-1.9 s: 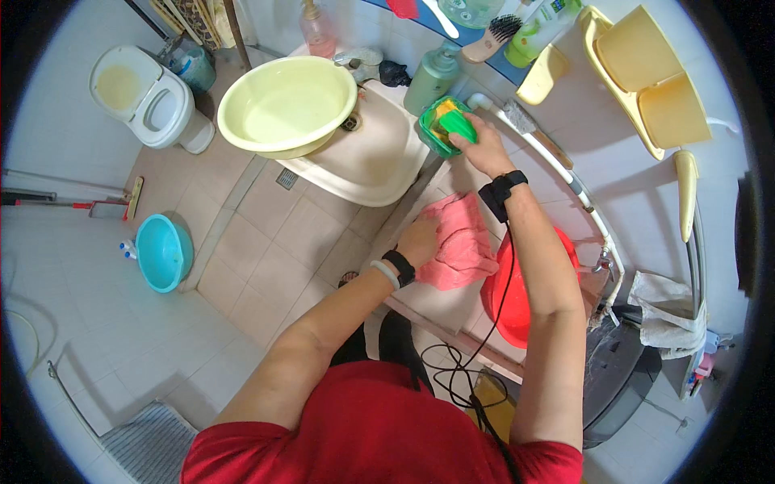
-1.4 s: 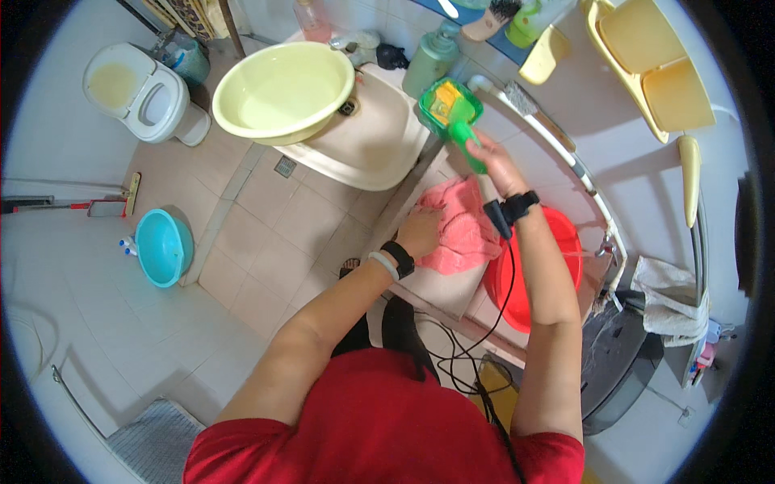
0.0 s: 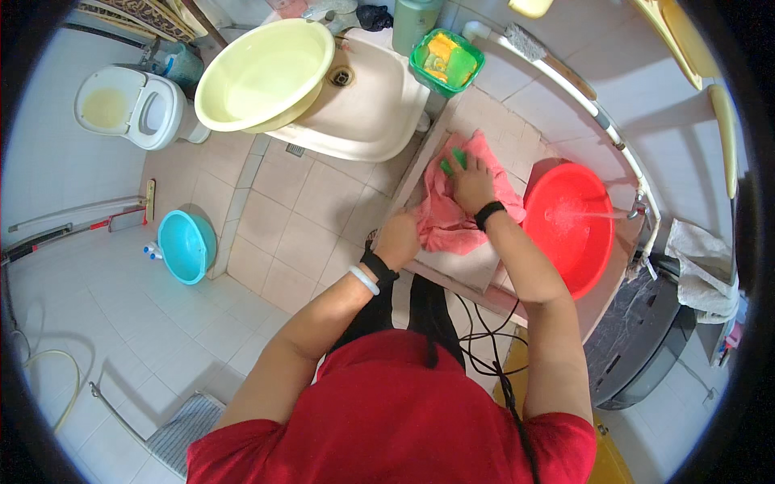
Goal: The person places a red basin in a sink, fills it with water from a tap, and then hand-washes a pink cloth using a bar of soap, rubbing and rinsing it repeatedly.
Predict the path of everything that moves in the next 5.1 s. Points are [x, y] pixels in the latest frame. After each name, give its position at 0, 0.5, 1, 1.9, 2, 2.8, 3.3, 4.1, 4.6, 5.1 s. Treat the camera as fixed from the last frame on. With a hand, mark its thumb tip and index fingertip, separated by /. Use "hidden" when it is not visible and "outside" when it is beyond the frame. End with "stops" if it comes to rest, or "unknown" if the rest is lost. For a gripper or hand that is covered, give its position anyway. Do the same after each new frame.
pink cloth: [458, 203] [468, 188] [477, 190] [471, 193] [472, 194] [478, 196] [457, 209] [464, 194] [557, 207] [493, 176]
green scrub brush: [454, 163] [448, 208] [423, 208] [493, 219] [497, 217] [454, 205] [495, 164] [495, 207] [548, 199] [445, 223]
left hand: [425, 225]/[420, 211] [407, 211]/[412, 193] [403, 187]/[425, 190] [446, 216]/[450, 207] [444, 219]/[448, 209] [433, 230]/[430, 222] [416, 238]/[410, 237] [476, 252]/[477, 230] [562, 196]/[561, 201] [439, 245]/[431, 240]
right hand: [456, 173]/[449, 151] [447, 220]/[439, 196] [423, 221]/[422, 195] [486, 234]/[483, 210] [491, 231]/[489, 207] [455, 219]/[450, 203] [494, 173]/[494, 154] [493, 214]/[495, 196] [554, 188]/[553, 173] [449, 225]/[449, 208]

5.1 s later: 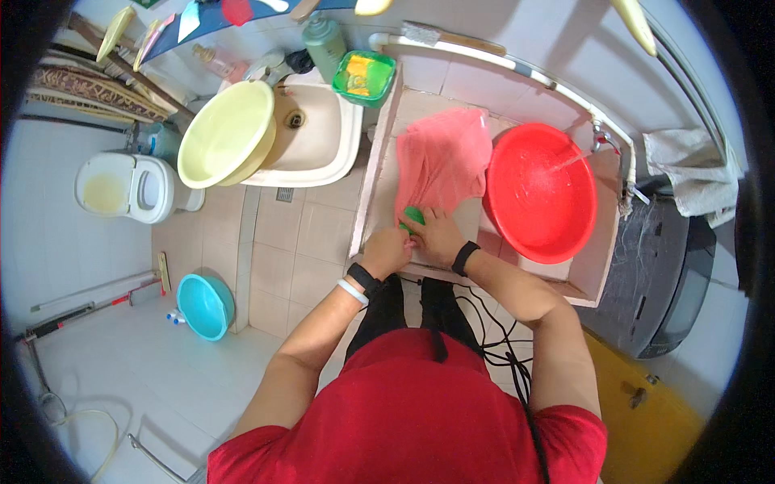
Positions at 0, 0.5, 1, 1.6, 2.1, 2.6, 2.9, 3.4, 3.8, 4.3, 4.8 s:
pink cloth: [442, 162] [432, 163] [433, 172] [421, 185] [423, 184] [413, 178] [410, 188] [407, 180] [411, 177] [417, 177] [420, 181]
green scrub brush: [413, 219] [417, 200] [390, 206] [449, 167] [451, 162] [406, 197] [433, 152] [417, 148] [421, 142] [363, 81] [372, 69]
left hand: [411, 240]/[404, 238] [424, 236]/[418, 233] [424, 253]/[418, 248] [431, 237]/[429, 217] [430, 225]/[430, 219] [398, 225]/[406, 210] [400, 220]/[405, 208] [415, 224]/[411, 194] [417, 223]/[419, 190] [415, 226]/[422, 191] [411, 222]/[423, 191]
right hand: [417, 219]/[413, 204] [428, 205]/[417, 190] [400, 213]/[387, 199] [458, 172]/[452, 154] [451, 160]/[451, 149] [410, 206]/[400, 183] [433, 156]/[431, 135] [420, 152]/[414, 135] [418, 143]/[414, 133] [376, 83]/[362, 63] [409, 146]/[418, 134]

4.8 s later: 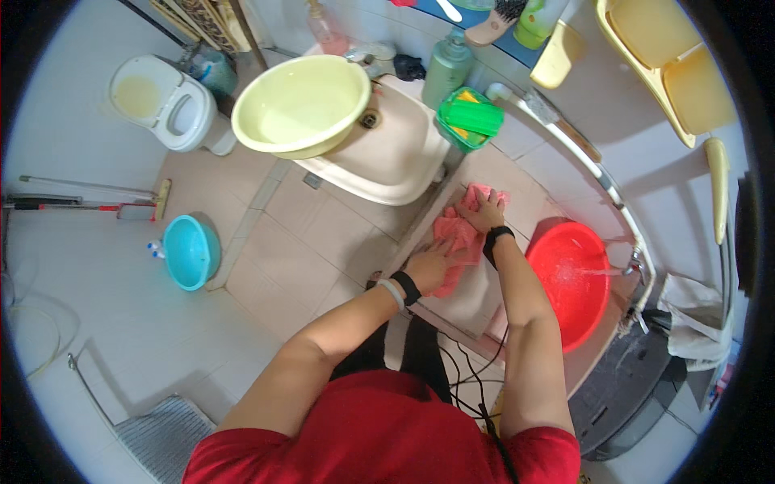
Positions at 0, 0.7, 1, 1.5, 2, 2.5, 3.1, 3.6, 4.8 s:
pink cloth: [461, 235] [469, 233] [471, 214] [471, 241] [471, 236] [478, 240] [486, 251] [494, 255] [481, 254]
left hand: [438, 270]/[463, 246] [464, 242]/[465, 225] [473, 226]/[472, 213] [470, 231]/[470, 220] [476, 236]/[477, 219] [473, 238]/[478, 218] [478, 250]/[484, 230] [486, 237]/[481, 230] [493, 209]/[504, 224]
right hand: [464, 197]/[474, 188] [479, 222]/[485, 219] [483, 215]/[484, 211] [480, 225]/[483, 223] [480, 232]/[481, 221] [482, 242]/[487, 227] [488, 248]/[494, 230] [522, 253]/[522, 254] [509, 231]/[499, 247]

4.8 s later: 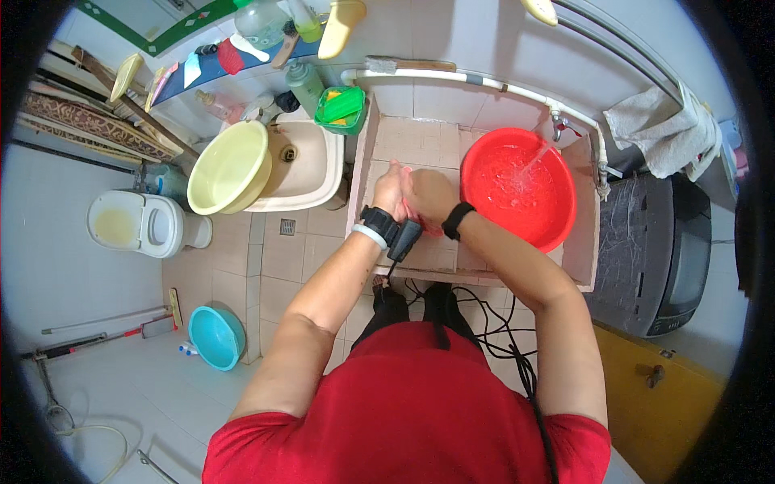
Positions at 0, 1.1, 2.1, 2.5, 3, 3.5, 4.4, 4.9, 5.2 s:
pink cloth: [408, 197] [421, 209] [414, 202] [407, 199] [406, 199] [408, 196] [410, 192] [421, 180] [404, 193]
left hand: [399, 159]/[418, 165] [409, 237]/[408, 218] [412, 243]/[420, 227] [409, 241]/[413, 223] [408, 240]/[412, 221] [409, 236]/[412, 221] [407, 232]/[412, 219] [402, 230]/[409, 212] [400, 237]/[409, 215]
right hand: [408, 165]/[417, 183] [426, 189]/[438, 168] [413, 183]/[415, 178] [409, 183]/[412, 178] [409, 186]/[411, 180] [411, 186]/[417, 187] [414, 197]/[414, 185] [429, 145]/[438, 141] [414, 200]/[411, 182]

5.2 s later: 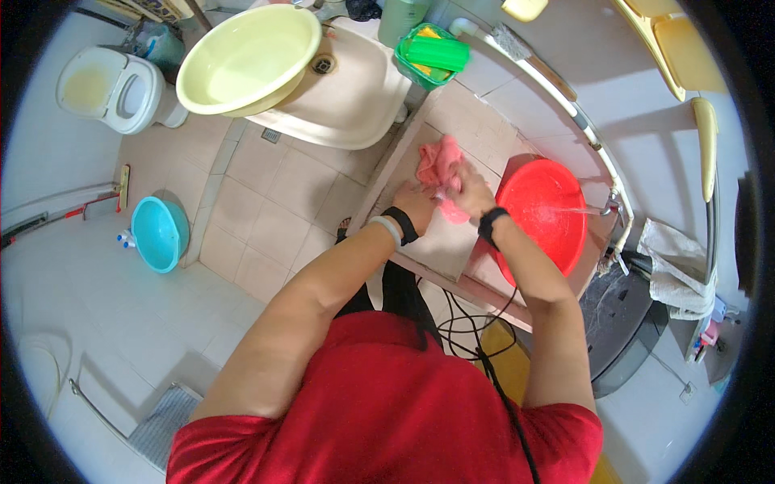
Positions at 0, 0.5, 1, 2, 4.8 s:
pink cloth: [443, 173] [442, 185] [449, 179] [457, 210] [478, 171]
left hand: [418, 217]/[436, 198] [414, 226]/[434, 208] [425, 221]/[439, 198] [427, 223]/[442, 206] [468, 186]/[484, 172]
right hand: [450, 186]/[455, 165] [443, 194]/[448, 178] [448, 154]/[455, 139] [449, 192]/[452, 176] [529, 233]/[528, 234]

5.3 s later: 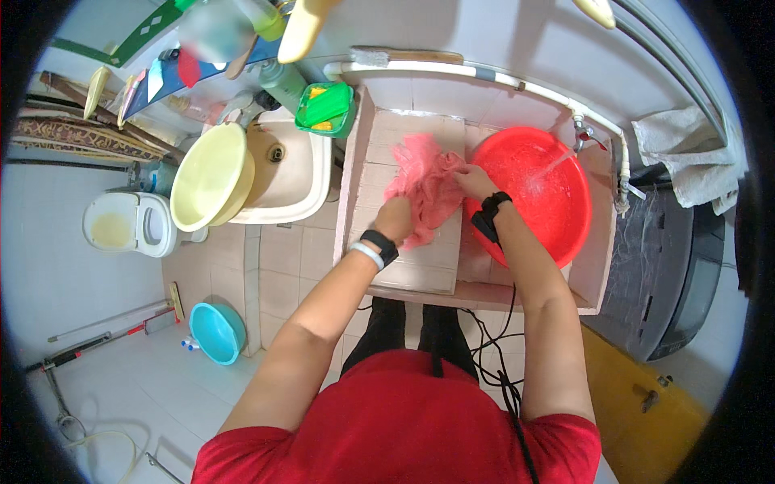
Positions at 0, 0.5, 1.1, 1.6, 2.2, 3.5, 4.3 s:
pink cloth: [426, 188] [415, 211] [412, 219] [415, 217] [425, 213] [417, 224] [418, 223]
left hand: [406, 214]/[409, 203] [406, 238]/[396, 200] [409, 236]/[402, 212] [412, 241]/[412, 226] [412, 231]/[411, 212] [411, 228]/[407, 208] [416, 234]/[404, 206]
right hand: [448, 169]/[450, 165] [415, 180]/[423, 173] [411, 207]/[411, 194] [399, 204]/[404, 188] [397, 180]/[405, 173] [407, 187]/[406, 171] [411, 205]/[406, 190]

